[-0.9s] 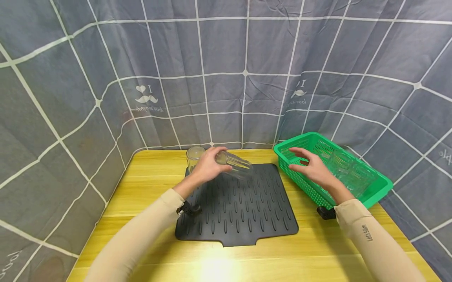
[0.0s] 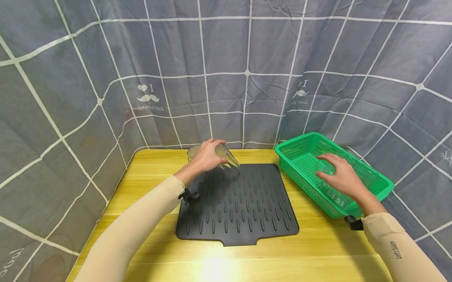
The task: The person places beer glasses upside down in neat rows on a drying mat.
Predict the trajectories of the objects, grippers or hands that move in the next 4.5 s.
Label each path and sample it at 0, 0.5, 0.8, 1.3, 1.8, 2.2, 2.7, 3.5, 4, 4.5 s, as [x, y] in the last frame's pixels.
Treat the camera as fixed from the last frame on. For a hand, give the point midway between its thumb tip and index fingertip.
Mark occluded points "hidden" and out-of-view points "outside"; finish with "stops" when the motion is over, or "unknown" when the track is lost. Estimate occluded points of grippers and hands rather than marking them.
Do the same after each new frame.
right hand: [315, 165] [327, 173] [326, 175] stops

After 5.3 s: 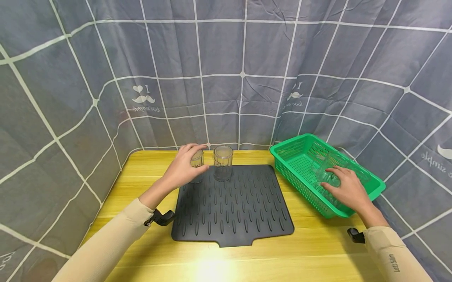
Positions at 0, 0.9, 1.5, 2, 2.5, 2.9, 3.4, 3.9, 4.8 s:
clear glass beer mug: [333, 192] [333, 192] [333, 192] [333, 192] [333, 192] [335, 190] [334, 190] [334, 188] [331, 182]
left hand: [206, 156] [184, 177] [179, 190] [179, 198] stops

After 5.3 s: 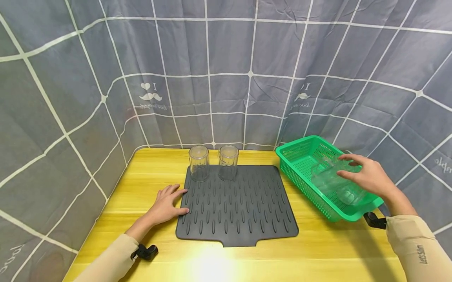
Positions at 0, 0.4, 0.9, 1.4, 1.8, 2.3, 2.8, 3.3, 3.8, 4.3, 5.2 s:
clear glass beer mug: [333, 178] [329, 171] [324, 162] [317, 157] [311, 155] [304, 156] [295, 157] [286, 159] [277, 162] [270, 164] [262, 170]
right hand: [336, 165] [337, 159] [337, 151] [332, 148] [326, 145] [318, 147] [308, 148] [299, 150] [291, 152] [284, 155] [275, 160]

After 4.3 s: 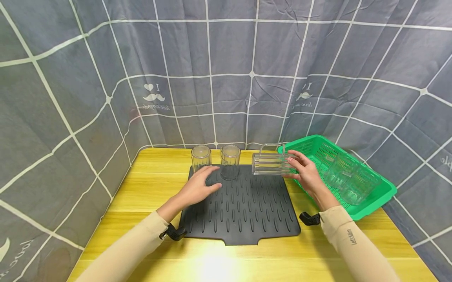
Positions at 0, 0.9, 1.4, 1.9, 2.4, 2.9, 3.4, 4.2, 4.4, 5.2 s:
clear glass beer mug: [272, 164] [264, 169] [261, 171] [261, 169] [263, 167] [265, 163] [264, 158] [263, 157] [263, 157] [262, 161]
left hand: [218, 176] [241, 168] [245, 167] [247, 165] [253, 161] [259, 156] [259, 149] [263, 147] [265, 147] [267, 151]
right hand: [285, 155] [276, 160] [274, 162] [274, 162] [277, 161] [279, 161] [280, 164] [277, 174] [277, 176] [278, 178]

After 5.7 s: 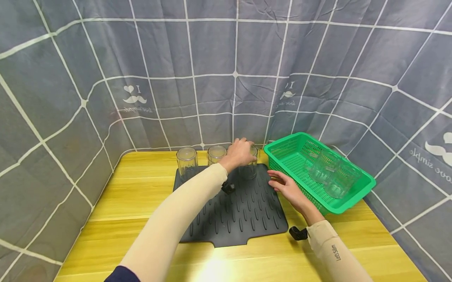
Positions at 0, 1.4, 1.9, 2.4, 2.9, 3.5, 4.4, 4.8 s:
left hand: [254, 151] [255, 151] [253, 151] [250, 153] [246, 156] [237, 162] [204, 184] [187, 191]
right hand: [266, 177] [266, 173] [274, 163] [292, 153] [306, 151] [319, 152] [329, 156] [330, 158]

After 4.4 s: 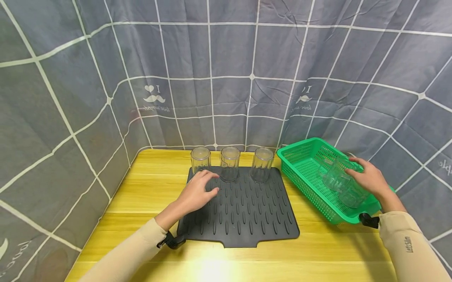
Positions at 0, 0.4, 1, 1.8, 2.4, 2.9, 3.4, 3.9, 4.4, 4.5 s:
left hand: [217, 183] [200, 189] [188, 196] [185, 203] stops
right hand: [346, 163] [347, 165] [348, 167] [352, 166] [353, 167] [352, 174] [354, 175] stops

